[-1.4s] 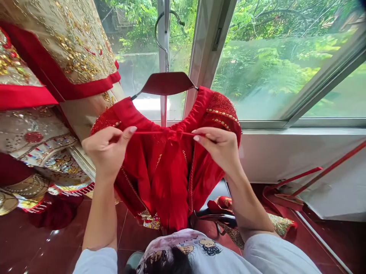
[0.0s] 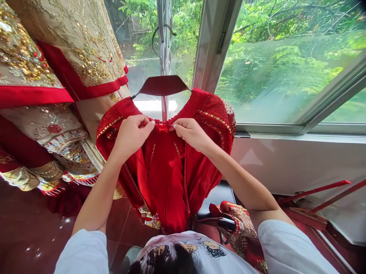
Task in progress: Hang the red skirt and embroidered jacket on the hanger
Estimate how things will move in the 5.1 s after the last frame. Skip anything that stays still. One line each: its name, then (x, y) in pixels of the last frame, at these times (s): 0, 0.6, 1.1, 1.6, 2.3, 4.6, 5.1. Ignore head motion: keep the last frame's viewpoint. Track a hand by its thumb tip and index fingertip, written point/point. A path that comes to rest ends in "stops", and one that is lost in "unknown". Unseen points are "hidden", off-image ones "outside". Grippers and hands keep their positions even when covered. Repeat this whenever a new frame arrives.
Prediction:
left hand: (152, 123)/(150, 130) (132, 114)/(135, 117) (178, 114)/(173, 119) (164, 119)/(163, 121) (158, 114)/(154, 112) (123, 94)/(119, 107) (126, 123)/(114, 102)
right hand: (172, 126)/(171, 134) (187, 118)/(186, 125) (176, 111)/(170, 112) (170, 112)/(161, 115) (182, 114)/(182, 115) (196, 92)/(211, 98) (204, 101)/(199, 94)

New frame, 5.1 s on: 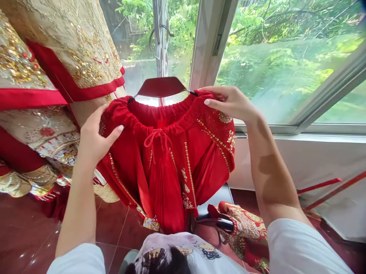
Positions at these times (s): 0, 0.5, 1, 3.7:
red skirt: (167, 161) (165, 162) (170, 163) (180, 150)
red and gold embroidered jacket: (246, 228) (246, 228) (246, 228) (280, 207)
left hand: (122, 126)/(110, 105) (112, 141)/(108, 140) (135, 144)/(129, 152) (222, 184)/(223, 188)
right hand: (201, 103)/(196, 97) (167, 88)/(163, 89) (169, 89)/(172, 91) unknown

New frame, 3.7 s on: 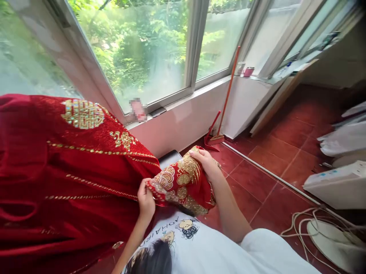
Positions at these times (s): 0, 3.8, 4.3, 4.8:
red skirt: (63, 183) (63, 183) (63, 183) (75, 207)

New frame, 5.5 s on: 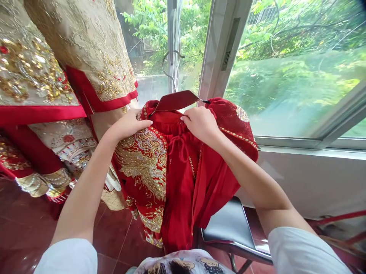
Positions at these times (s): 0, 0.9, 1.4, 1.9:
left hand: (152, 124)/(151, 121) (182, 108)/(197, 101) (182, 103)/(196, 101) (193, 100)/(198, 94)

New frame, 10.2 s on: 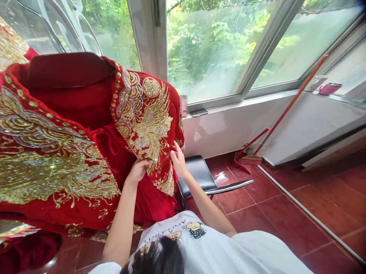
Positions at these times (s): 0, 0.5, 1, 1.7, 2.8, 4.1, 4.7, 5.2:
red skirt: (123, 167) (123, 167) (126, 162) (128, 157) (135, 152) (111, 197) stops
red and gold embroidered jacket: (100, 141) (109, 137) (105, 140) (104, 133) (103, 138) (105, 147) (112, 153) (108, 157)
left hand: (152, 161)/(151, 161) (146, 150)/(152, 154) unknown
right hand: (172, 150)/(172, 141) (181, 145)/(176, 143) (202, 132)/(205, 146) (209, 120)/(206, 131) (215, 139)/(215, 142) (178, 167)/(177, 170) (137, 82)/(146, 93) (141, 81)/(146, 89)

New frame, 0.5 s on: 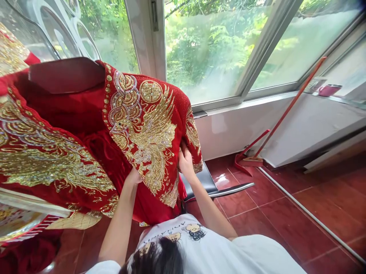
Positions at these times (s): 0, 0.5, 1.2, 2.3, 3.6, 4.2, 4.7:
red skirt: (114, 167) (120, 164) (125, 161) (132, 156) (106, 202) stops
red and gold embroidered jacket: (106, 141) (102, 143) (102, 136) (101, 142) (103, 150) (108, 157) (103, 161)
right hand: (178, 148)/(173, 146) (200, 135)/(202, 149) (206, 123)/(204, 134) (213, 142)/(214, 144) (176, 170)/(175, 173) (132, 87)/(142, 97) (136, 85)/(142, 93)

